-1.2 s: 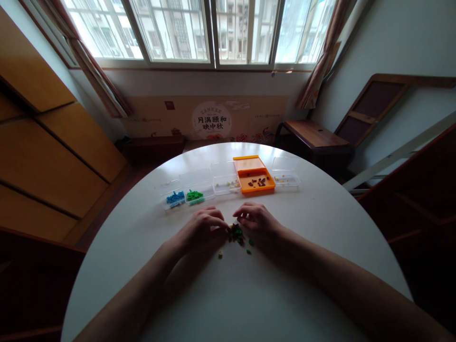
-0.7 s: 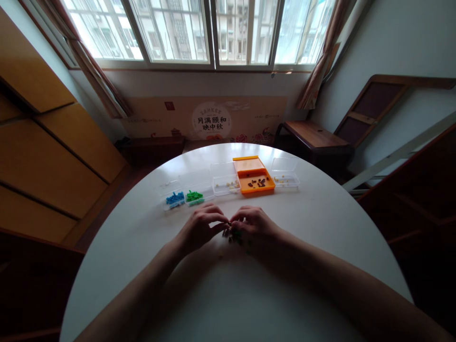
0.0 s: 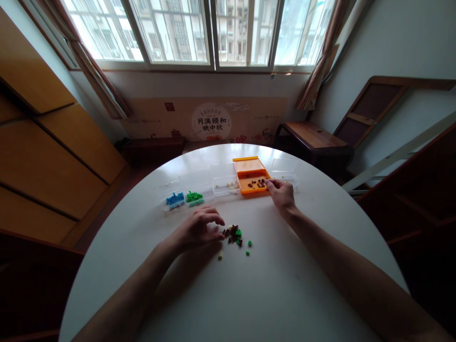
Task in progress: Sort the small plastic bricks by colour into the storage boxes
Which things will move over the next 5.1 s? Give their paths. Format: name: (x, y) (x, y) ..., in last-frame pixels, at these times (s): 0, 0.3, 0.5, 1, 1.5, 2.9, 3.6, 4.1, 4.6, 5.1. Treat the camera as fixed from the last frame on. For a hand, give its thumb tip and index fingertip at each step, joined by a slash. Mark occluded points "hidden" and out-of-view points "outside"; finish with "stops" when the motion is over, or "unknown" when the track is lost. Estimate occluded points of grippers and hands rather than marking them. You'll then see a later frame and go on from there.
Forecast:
small brown brick: hidden hidden hidden hidden hidden hidden (230, 224) (247, 195) (268, 181) hidden
left hand: (223, 236)/(223, 229) (223, 234)/(225, 231) (223, 233)/(228, 230) (226, 227)/(227, 226) (231, 222)/(230, 220) (224, 233)/(227, 234) (229, 222)/(228, 224) (229, 220)/(228, 219) (229, 222)/(230, 221) (234, 230)/(240, 229)
right hand: (265, 180)/(264, 182) (266, 181)/(264, 181) (259, 187)/(256, 187) (243, 204)/(240, 204) (229, 221)/(227, 225) (257, 190)/(255, 187) (233, 227)/(232, 227) (249, 196)/(248, 196) (268, 180)/(268, 181) (260, 187)/(258, 188)

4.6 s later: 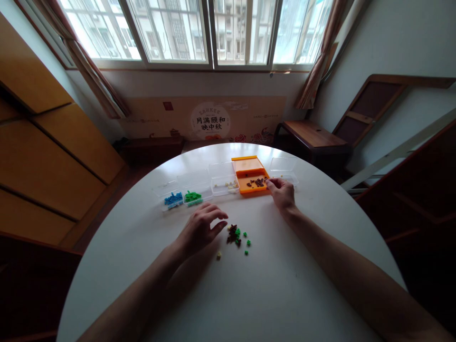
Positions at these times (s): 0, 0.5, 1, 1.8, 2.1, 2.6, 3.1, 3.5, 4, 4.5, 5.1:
small brown brick: hidden hidden (231, 225) (256, 183) (264, 181) hidden hidden hidden hidden hidden hidden
small yellow brick: hidden hidden hidden hidden hidden hidden hidden hidden hidden (236, 217) (244, 203)
left hand: (226, 222)/(228, 222) (232, 231)/(237, 229) (232, 225)/(232, 226) (231, 222)/(230, 223) (231, 221)/(230, 223) (230, 227)/(236, 225) (231, 228)/(237, 229) (233, 230)/(240, 230) (232, 227)/(237, 230) (233, 220)/(234, 221) (234, 224)/(232, 224)
right hand: (266, 180)/(266, 181) (258, 188)/(256, 188) (241, 207)/(239, 207) (255, 185)/(254, 186) (265, 177)/(263, 179) (265, 181)/(262, 182) (256, 190)/(253, 192) (254, 193)/(251, 196) (253, 195)/(250, 197) (239, 216)/(236, 219) (246, 203)/(244, 204)

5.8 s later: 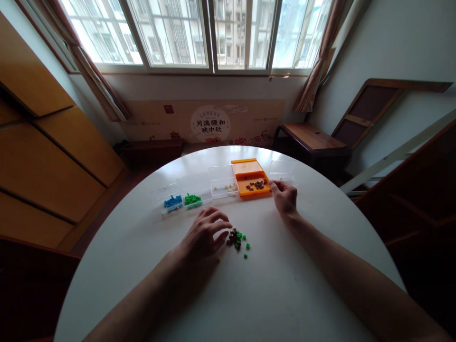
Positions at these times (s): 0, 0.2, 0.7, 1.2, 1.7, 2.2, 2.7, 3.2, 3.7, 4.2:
small brown brick: hidden hidden hidden hidden (232, 223) (262, 183) hidden hidden hidden hidden
left hand: (228, 232)/(234, 231) (230, 234)/(236, 234) (231, 235)/(233, 235) (230, 228)/(230, 231) (230, 222)/(230, 224) (228, 222)/(226, 225) (227, 223)/(228, 225) (230, 246)/(232, 239) (229, 238)/(232, 238) (234, 238)/(236, 238)
right hand: (270, 181)/(268, 183) (258, 192)/(255, 192) (241, 225)/(233, 225) (239, 232)/(233, 234) (231, 226)/(234, 226) (262, 183)/(261, 184) (268, 181)/(267, 184) (262, 188)/(260, 190) (259, 192)/(258, 193) (258, 194)/(256, 195)

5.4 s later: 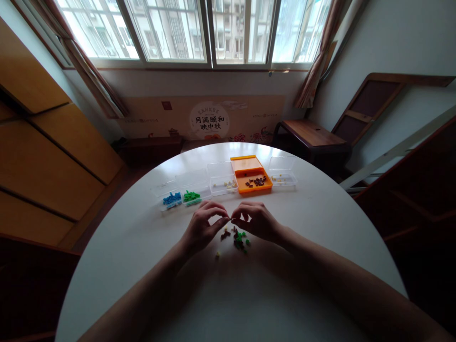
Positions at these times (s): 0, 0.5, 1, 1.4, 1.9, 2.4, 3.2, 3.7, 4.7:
small brown brick: (231, 219) (247, 193) (267, 179) hidden hidden hidden hidden hidden hidden
small brown brick: hidden hidden hidden hidden hidden hidden (231, 217) (264, 179) hidden
left hand: (229, 218)/(228, 221) (224, 212)/(223, 216) (226, 214)/(225, 218) (226, 234)/(230, 234) (228, 232)/(232, 233) (232, 226)/(231, 229) (230, 220)/(230, 219) (228, 218)/(227, 220) (228, 225)/(229, 227)
right hand: (232, 222)/(234, 222) (248, 193)/(247, 195) (267, 177)/(264, 180) (261, 183)/(259, 186) (254, 189)/(252, 193) (246, 198)/(245, 201) (235, 218)/(233, 219) (264, 179)/(263, 180) (250, 194)/(248, 195)

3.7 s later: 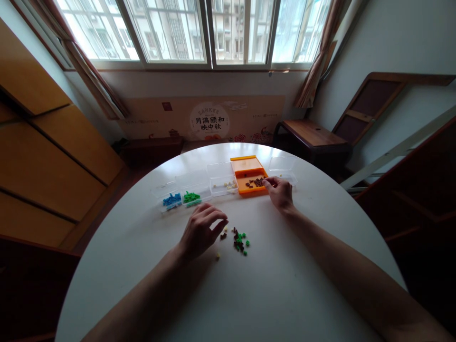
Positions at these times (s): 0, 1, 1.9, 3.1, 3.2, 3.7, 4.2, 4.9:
small brown brick: hidden (227, 227) (233, 216) hidden hidden hidden hidden hidden
small brown brick: (222, 237) (222, 237) (222, 237) (223, 235) (224, 234) (226, 222) (228, 221) (267, 180)
left hand: (227, 221)/(227, 222) (228, 228)/(228, 229) (227, 222)/(226, 222) (221, 236)/(222, 237) (221, 234)/(224, 237) (227, 221)/(226, 224) (230, 220)/(228, 224) (225, 222)/(225, 224)
right hand: (264, 180)/(263, 181) (249, 196)/(248, 197) (234, 217)/(234, 218) (263, 185)/(261, 186) (262, 186)/(260, 187) (231, 222)/(231, 219) (229, 222)/(232, 224) (266, 180)/(265, 180)

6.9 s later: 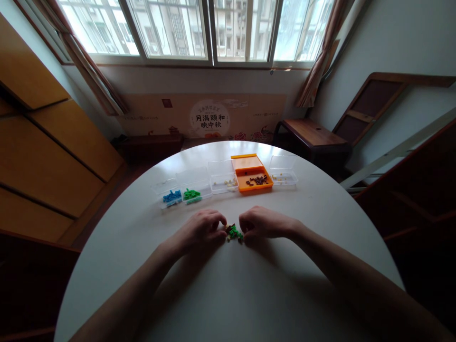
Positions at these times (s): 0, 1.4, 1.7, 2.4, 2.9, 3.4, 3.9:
small brown brick: hidden (231, 222) (230, 219) (267, 177) hidden hidden hidden
left hand: (225, 233)/(226, 229) (230, 220)/(229, 225) (231, 219)/(228, 224) (231, 218)/(228, 223) (226, 226)/(233, 225) (228, 228)/(232, 228) (230, 228)/(232, 229)
right hand: (245, 242)/(247, 236) (233, 223)/(236, 223) (232, 222)/(233, 222) (268, 176)/(267, 176) (265, 181)/(263, 180) (261, 187)/(257, 185) (258, 189)/(255, 188)

